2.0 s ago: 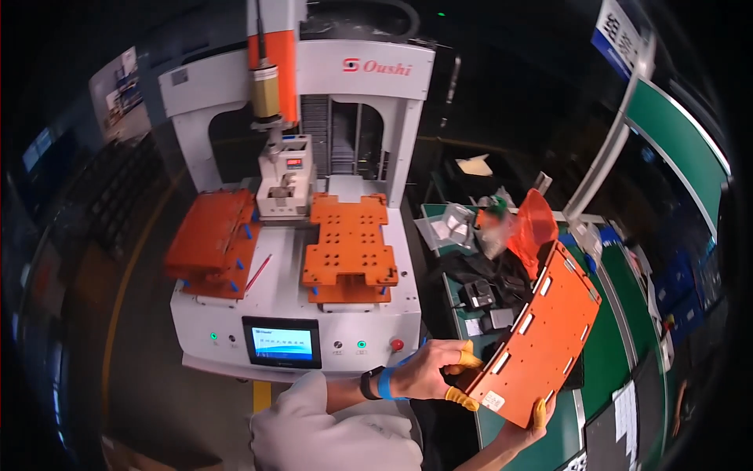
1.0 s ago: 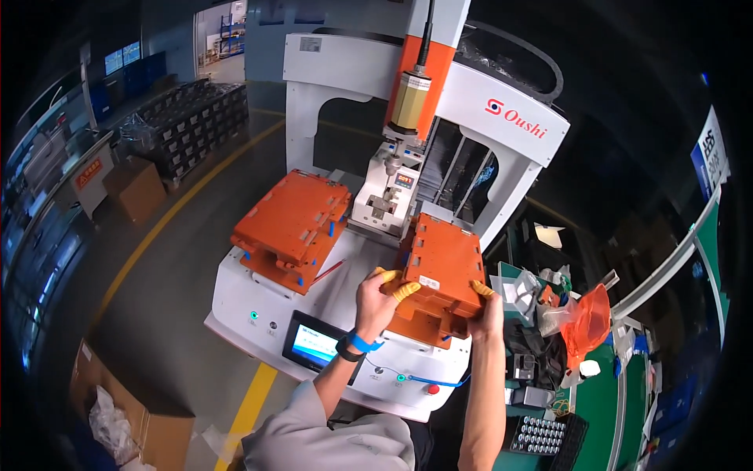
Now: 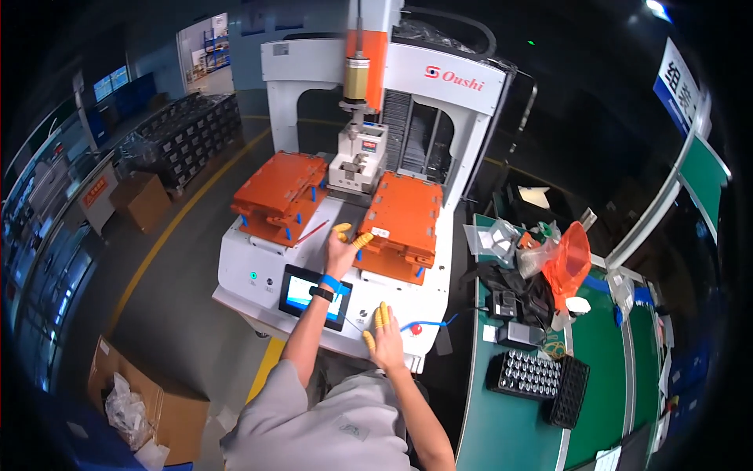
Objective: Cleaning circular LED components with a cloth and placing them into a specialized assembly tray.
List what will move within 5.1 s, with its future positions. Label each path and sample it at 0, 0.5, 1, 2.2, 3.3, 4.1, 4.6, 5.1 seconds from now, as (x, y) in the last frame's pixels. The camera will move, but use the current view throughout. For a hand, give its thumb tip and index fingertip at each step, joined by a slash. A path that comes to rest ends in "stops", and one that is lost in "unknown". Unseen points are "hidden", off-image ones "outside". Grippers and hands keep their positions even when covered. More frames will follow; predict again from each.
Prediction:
orange hinged fixture: (280, 185) (280, 185) (280, 185) (265, 177) (553, 352) (508, 467) (508, 462) (549, 462)
left hand: (367, 235)/(347, 225) (330, 240)/(323, 235) (257, 227)/(257, 219) (258, 185)/(255, 174) (477, 339)/(505, 337) (478, 451)/(484, 440) (464, 449)/(483, 433) (465, 449)/(482, 435)
right hand: (364, 332)/(378, 312) (368, 348)/(375, 333) (384, 329)/(388, 318) (434, 299)/(437, 288) (541, 410)/(558, 400) outside (465, 467)/(498, 465) (606, 455)/(610, 467)

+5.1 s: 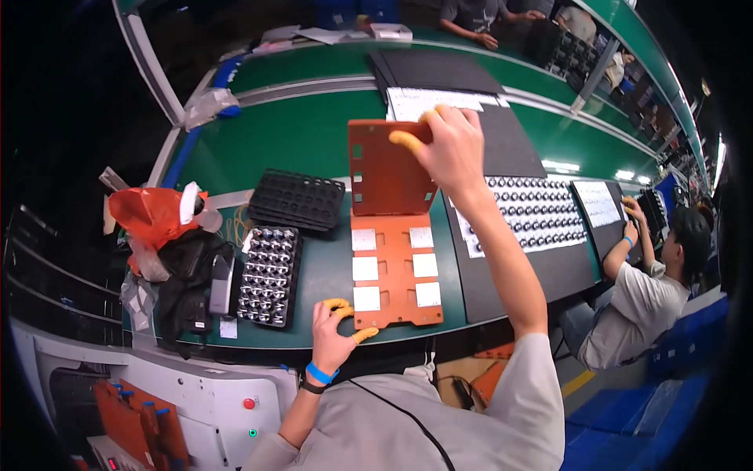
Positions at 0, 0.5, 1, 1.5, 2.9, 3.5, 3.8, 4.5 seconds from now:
white LED board with round lens: (421, 237) (421, 237) (438, 226) (485, 283) (470, 253) stops
white LED board with round lens: (425, 265) (425, 265) (425, 265) (425, 265) (425, 265) (425, 265) (426, 267) (458, 270)
white LED board with round lens: (428, 294) (428, 294) (428, 294) (428, 294) (428, 294) (428, 294) (428, 294) (452, 304)
left hand: (373, 330)/(353, 313) (379, 329)/(357, 315) (381, 329)/(359, 314) (375, 331)/(354, 314) (376, 334)/(356, 316) (361, 304)/(346, 300) (361, 277)/(353, 276) (353, 273)/(346, 274)
right hand: (400, 141)/(423, 131) (421, 170)/(435, 167) (450, 221)/(457, 228) (500, 287)/(503, 283) (467, 255)/(475, 247) (443, 267)/(456, 274) (436, 267)/(444, 272) (467, 266)/(476, 272)

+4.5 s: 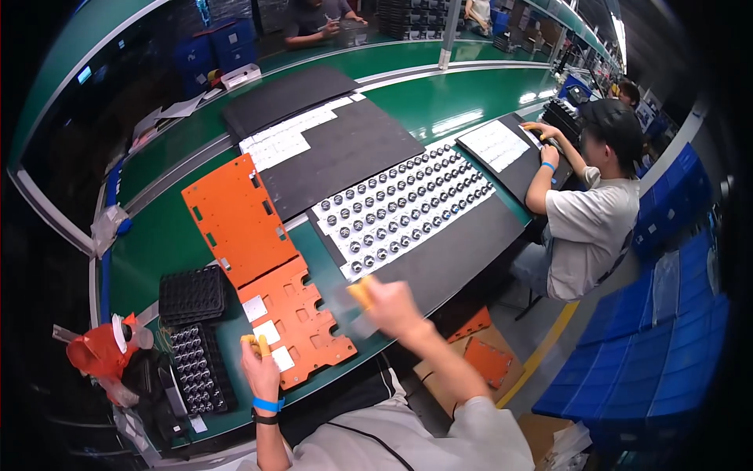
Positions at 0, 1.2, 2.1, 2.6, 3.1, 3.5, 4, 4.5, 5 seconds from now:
white LED board with round lens: (342, 299) (488, 223) (499, 199) stops
white LED board with round lens: (364, 326) (414, 276) (414, 276) (421, 273) (456, 238) (468, 237) (497, 209) (495, 203) (500, 201)
right hand: (356, 287)/(370, 288) (493, 227)/(492, 213) (503, 201)/(501, 187) (419, 278)/(431, 267) (463, 241)/(459, 229) (470, 241)/(475, 226) (496, 209)/(502, 202) (492, 206)/(501, 195) (488, 206)/(503, 189)

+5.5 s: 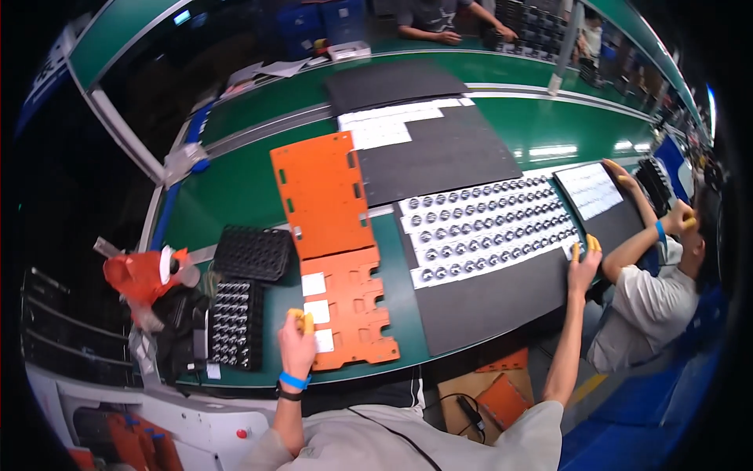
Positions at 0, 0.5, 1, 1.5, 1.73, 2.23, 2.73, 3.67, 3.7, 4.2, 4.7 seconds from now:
white LED board with round lens: (316, 312) (320, 317) (481, 288) (561, 254) stops
white LED board with round lens: (322, 340) (303, 354) (358, 351) (324, 331) (323, 335) (335, 344) (371, 348) (556, 259) stops
left hand: (309, 315)/(305, 319) (312, 323)/(326, 323) (352, 322)/(381, 314) (309, 306)/(340, 293) (310, 311)/(341, 297) (324, 318)/(361, 306) (364, 304)/(383, 298) (286, 312)/(301, 306) (288, 312)/(303, 307) (294, 312)/(310, 311) (294, 295)/(280, 290)
right hand: (578, 244)/(589, 235) (451, 304)/(457, 286) (480, 289)/(491, 278) (562, 258)/(567, 248) (561, 255)/(565, 246) (545, 248)/(554, 236) (377, 353)/(386, 334) (553, 259)/(563, 250) stops

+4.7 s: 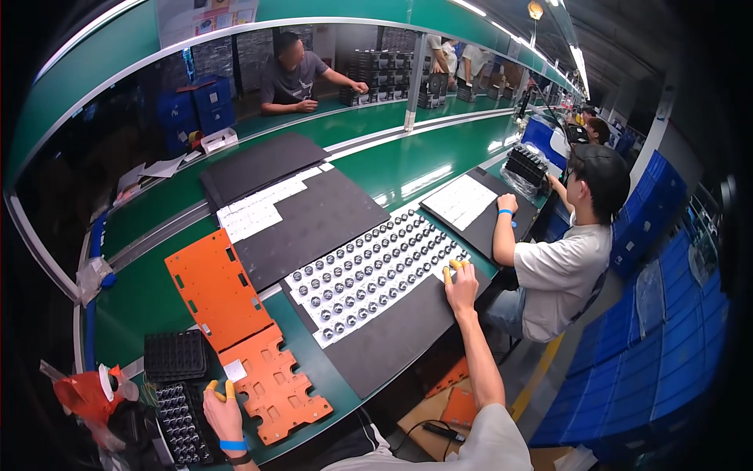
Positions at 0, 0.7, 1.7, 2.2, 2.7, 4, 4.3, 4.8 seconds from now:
left hand: (225, 384)/(212, 383) (227, 367)/(225, 374) (329, 377)/(323, 358) (332, 380)/(328, 364) (328, 383)/(325, 367) (323, 409)/(329, 402) (323, 413)/(330, 405) (329, 392)/(333, 385)
right hand: (446, 269)/(452, 262) (448, 269)/(452, 262) (364, 344)/(363, 333) (456, 394)/(460, 385) (410, 428)/(411, 422) (279, 367)/(281, 358) (282, 387)/(286, 380) (356, 408)/(360, 403)

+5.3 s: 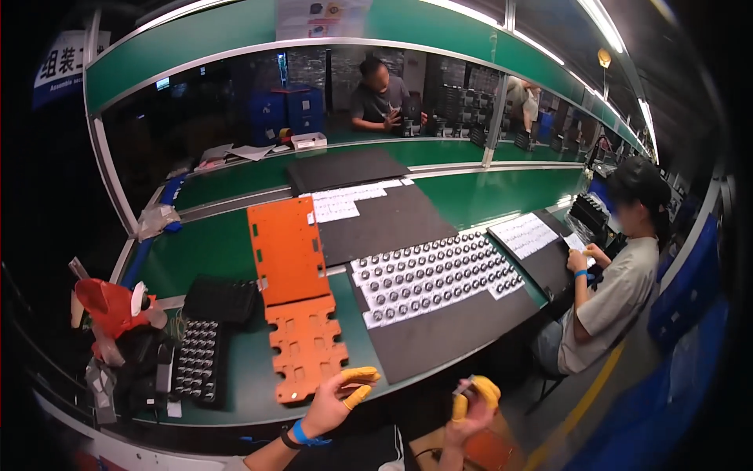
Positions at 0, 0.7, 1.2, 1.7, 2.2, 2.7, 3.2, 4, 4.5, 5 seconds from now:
white LED board with round lens: (466, 387) (255, 415) (258, 405) (187, 411) (135, 391) (134, 379) (130, 381) (118, 381) (134, 361) (171, 349)
white cleaning cloth: (138, 297) (138, 297) (138, 297) (138, 297) (145, 297) (150, 305) (148, 306) (141, 304) (156, 284) (167, 310)
left hand: (366, 392)/(370, 373) (253, 440)/(257, 388) (255, 427)/(257, 380) (192, 427)/(181, 394) (136, 403)/(131, 380) (134, 390)/(134, 369) (129, 391)/(128, 371) (119, 391)/(115, 368) (132, 372)/(133, 348) (176, 363)/(165, 335)
right hand: (450, 395)/(467, 384) (294, 416)/(301, 385) (311, 387)/(312, 385) (192, 372)/(176, 339) (142, 299)/(144, 288) (144, 306)/(146, 291) (143, 309)/(145, 292) (145, 307)/(139, 299) (157, 264)/(156, 272) (172, 313)/(163, 305)

